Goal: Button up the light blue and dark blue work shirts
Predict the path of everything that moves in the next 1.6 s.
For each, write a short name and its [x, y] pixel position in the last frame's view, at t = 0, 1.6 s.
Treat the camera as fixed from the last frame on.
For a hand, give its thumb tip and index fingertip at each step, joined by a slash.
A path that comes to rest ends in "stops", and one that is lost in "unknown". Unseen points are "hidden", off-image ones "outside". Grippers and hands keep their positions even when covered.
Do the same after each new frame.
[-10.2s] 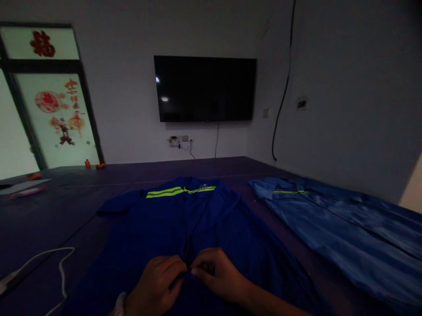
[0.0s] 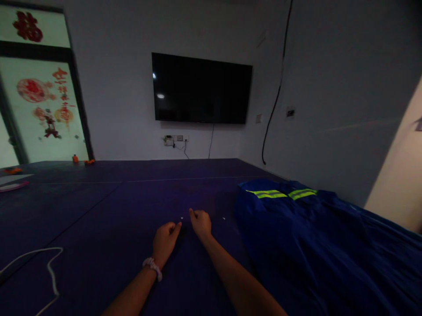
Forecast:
right hand: [191, 210]/[193, 224] [240, 201]/[244, 194]

